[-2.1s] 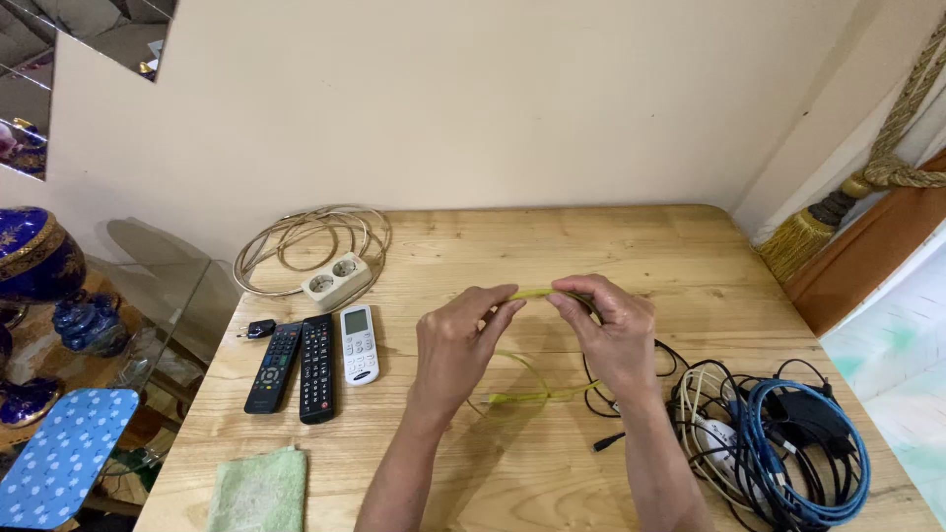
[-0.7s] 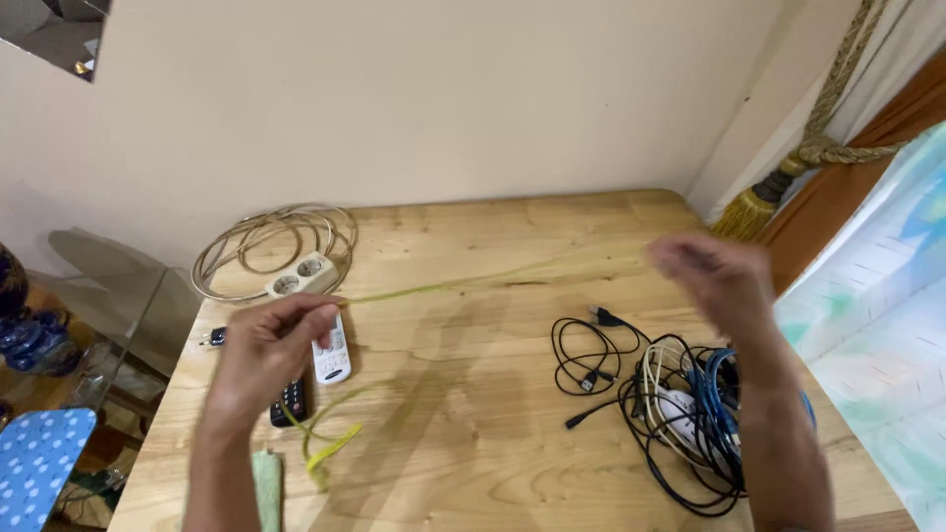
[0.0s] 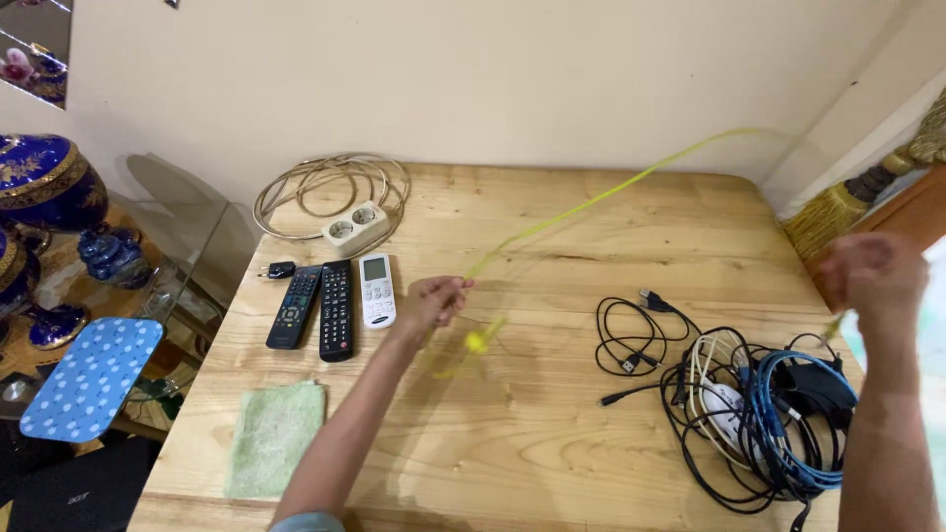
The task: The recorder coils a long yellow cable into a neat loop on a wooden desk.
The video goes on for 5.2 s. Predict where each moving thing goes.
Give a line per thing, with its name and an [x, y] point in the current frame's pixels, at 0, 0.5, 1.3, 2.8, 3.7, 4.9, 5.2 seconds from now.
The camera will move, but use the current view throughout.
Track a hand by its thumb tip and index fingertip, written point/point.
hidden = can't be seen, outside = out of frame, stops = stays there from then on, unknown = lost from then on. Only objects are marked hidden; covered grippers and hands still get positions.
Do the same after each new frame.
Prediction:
long yellow cable: [554, 222] [537, 272] [499, 294] stops
left hand: [458, 282]/[470, 287] [461, 314]/[462, 313] [483, 305]/[488, 296] [477, 296]/[478, 290] [476, 303]/[480, 309] [485, 300]/[487, 292] [483, 306]/[490, 298]
right hand: [845, 242]/[839, 251] [638, 283]/[635, 270] [509, 301]/[506, 291] [511, 299]/[511, 293] [532, 291]/[523, 279] [515, 296]/[514, 291] [520, 302]/[506, 294]

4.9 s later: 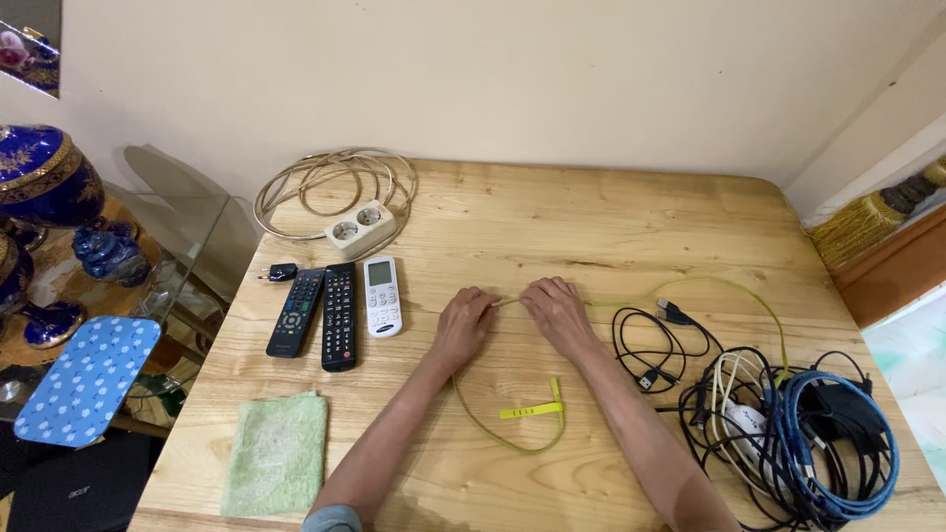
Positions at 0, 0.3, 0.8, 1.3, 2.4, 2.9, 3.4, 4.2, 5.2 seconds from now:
left hand: [494, 308]/[497, 299] [493, 314]/[500, 305] [473, 305]/[477, 295] [473, 311]/[472, 303] [487, 310]/[492, 293] [505, 305]/[501, 304] [501, 305]/[495, 306] [484, 300]/[478, 301] [492, 308]/[495, 302]
right hand: [526, 303]/[524, 297] [531, 310]/[517, 301] [552, 300]/[547, 267] [556, 291]/[554, 285] [535, 295]/[536, 292] [522, 305]/[523, 299] [523, 304]/[525, 290] [527, 306]/[536, 275] [527, 302]/[533, 301]

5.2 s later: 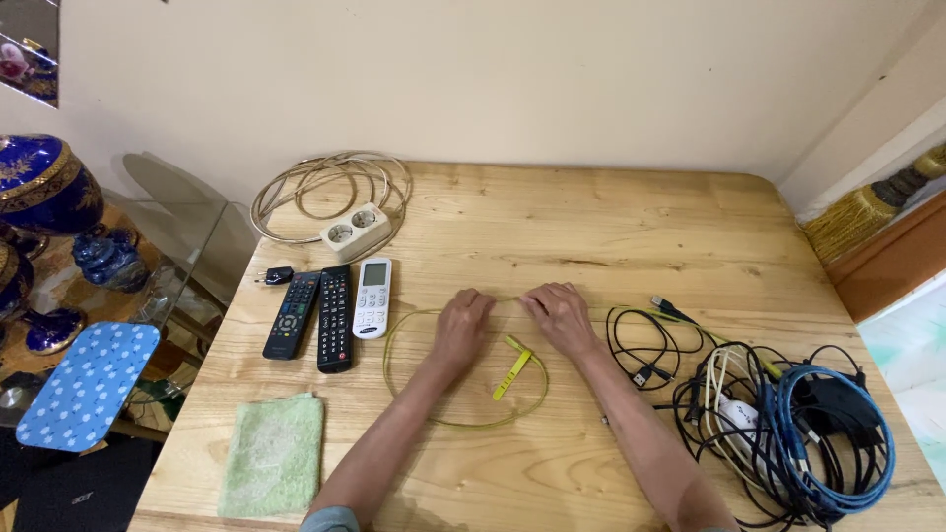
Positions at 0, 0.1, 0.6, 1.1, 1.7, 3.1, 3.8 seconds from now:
long yellow cable: [506, 299] [517, 299] [504, 296] [509, 294] [513, 284] [528, 298] [504, 267]
left hand: [488, 307]/[491, 302] [505, 320]/[509, 312] [474, 303]/[478, 294] [478, 308]/[480, 301] [476, 302]/[477, 297] [491, 318]/[500, 301] [464, 302]/[464, 283]
right hand: [523, 301]/[528, 300] [527, 296]/[532, 296] [525, 305]/[533, 297] [530, 295]/[537, 282] [550, 278]/[549, 277] [563, 298]/[566, 293] [581, 294]/[575, 284]

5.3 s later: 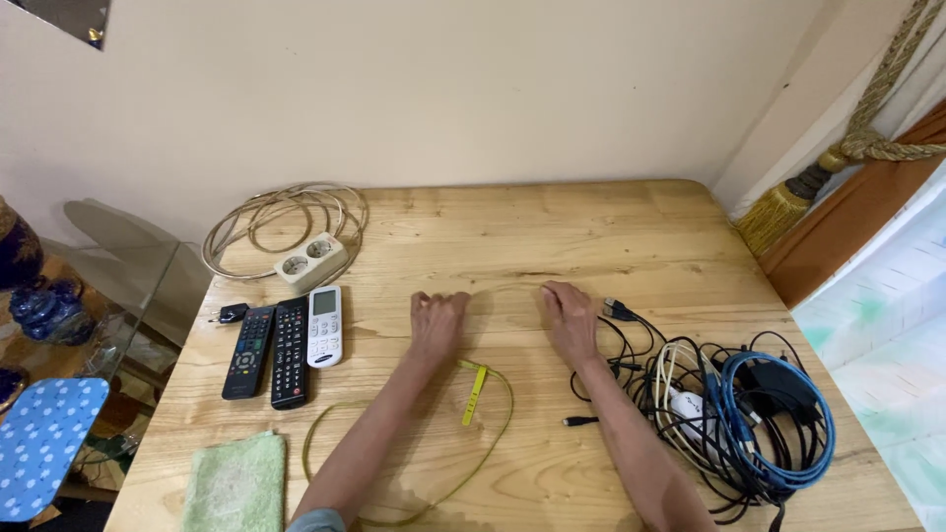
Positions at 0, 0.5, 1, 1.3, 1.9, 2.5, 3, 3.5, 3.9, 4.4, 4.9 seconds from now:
long yellow cable: [495, 288] [508, 300] [510, 300] [513, 299] [422, 335] [448, 327] [446, 327] [443, 318] [455, 324] [437, 328] [441, 324]
left hand: [459, 308]/[469, 300] [489, 305]/[496, 298] [481, 299]/[489, 296] [493, 307]/[497, 304] [359, 395]/[360, 382] [414, 333]/[415, 324] [429, 334]/[426, 332] [429, 335]/[428, 335] [413, 332]/[410, 328] [410, 347]/[407, 347] [422, 354]/[420, 352]
right hand: [545, 291]/[545, 286] [523, 315]/[534, 280] [540, 301]/[534, 289] [555, 295]/[550, 285] [480, 317]/[467, 311] [488, 303]/[486, 300] [467, 321]/[468, 316] [456, 303]/[457, 306] [496, 291]/[489, 282] [459, 321]/[460, 317] [460, 307]/[460, 306]

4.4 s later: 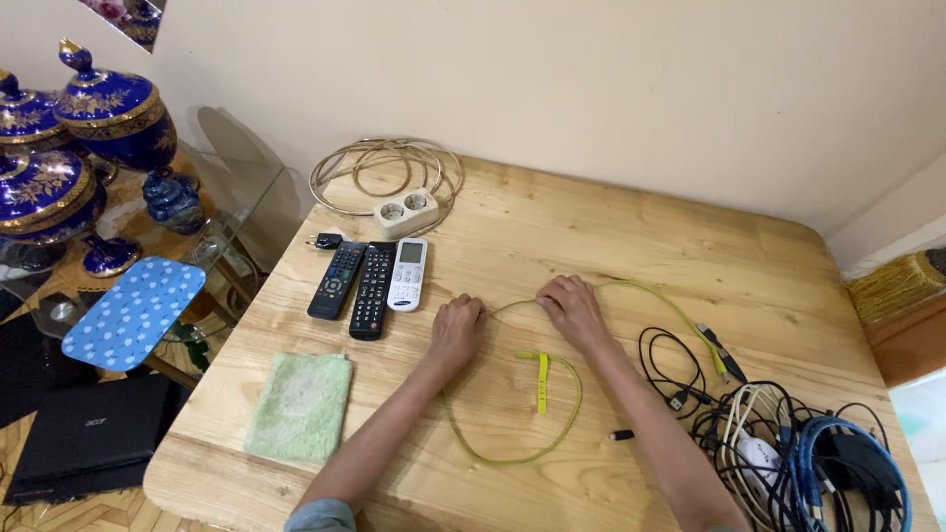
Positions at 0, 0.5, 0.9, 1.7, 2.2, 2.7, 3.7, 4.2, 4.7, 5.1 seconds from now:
long yellow cable: [514, 303] [518, 301] [533, 311] [531, 308] [507, 321] [520, 303] [520, 302] [533, 297] [515, 305] [520, 299]
left hand: [484, 315]/[481, 314] [495, 324]/[493, 322] [491, 306]/[492, 303] [487, 324]/[485, 322] [486, 339]/[477, 332] [484, 329]/[481, 326] [487, 332]/[486, 327] [484, 325]/[480, 320] [486, 331]/[484, 327] [473, 325]/[476, 311]
right hand: [537, 302]/[538, 298] [539, 289]/[538, 288] [573, 296]/[565, 282] [579, 281]/[578, 270] [527, 313]/[523, 306] [535, 295]/[533, 292] [545, 285]/[545, 281] [586, 275]/[581, 264] [533, 291]/[534, 288] [559, 285]/[549, 271]

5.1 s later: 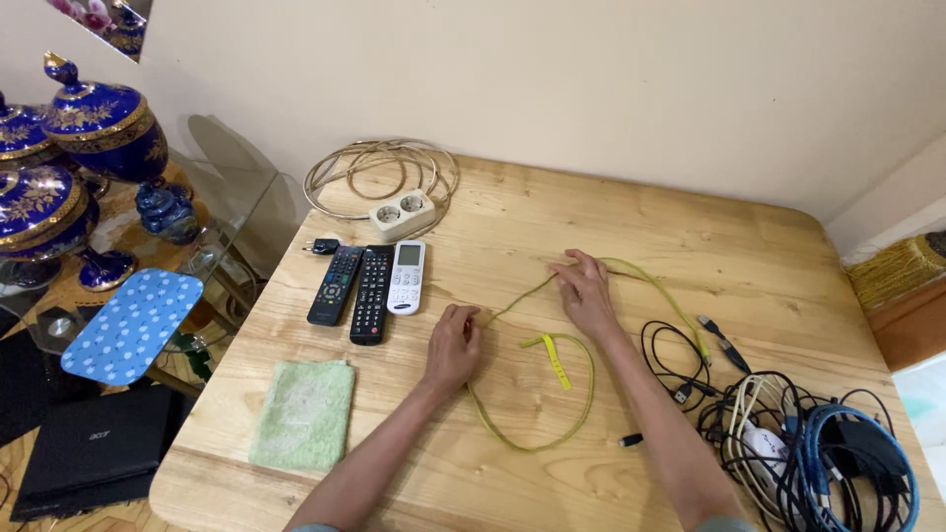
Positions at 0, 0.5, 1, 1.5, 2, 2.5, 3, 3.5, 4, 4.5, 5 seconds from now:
long yellow cable: [522, 297] [504, 312] [522, 306] [541, 294] [546, 290] [544, 288] [528, 286] [515, 297] [513, 280] [500, 277] [505, 286]
left hand: [475, 325]/[478, 311] [483, 329]/[482, 326] [480, 324]/[478, 316] [520, 306]/[517, 298] [521, 304]/[518, 303] [516, 301]/[512, 301] [483, 312]/[482, 305] [491, 316]/[489, 316] [485, 339]/[467, 329] [462, 325]/[460, 309] [469, 315]/[471, 312]
right hand: [560, 281]/[550, 267] [518, 304]/[518, 299] [553, 279]/[545, 268] [566, 293]/[560, 281] [558, 281]/[557, 279] [571, 278]/[569, 272] [579, 263]/[579, 253] [526, 291]/[529, 284] [561, 273]/[560, 269] [537, 280]/[532, 266] [538, 269]/[535, 267]

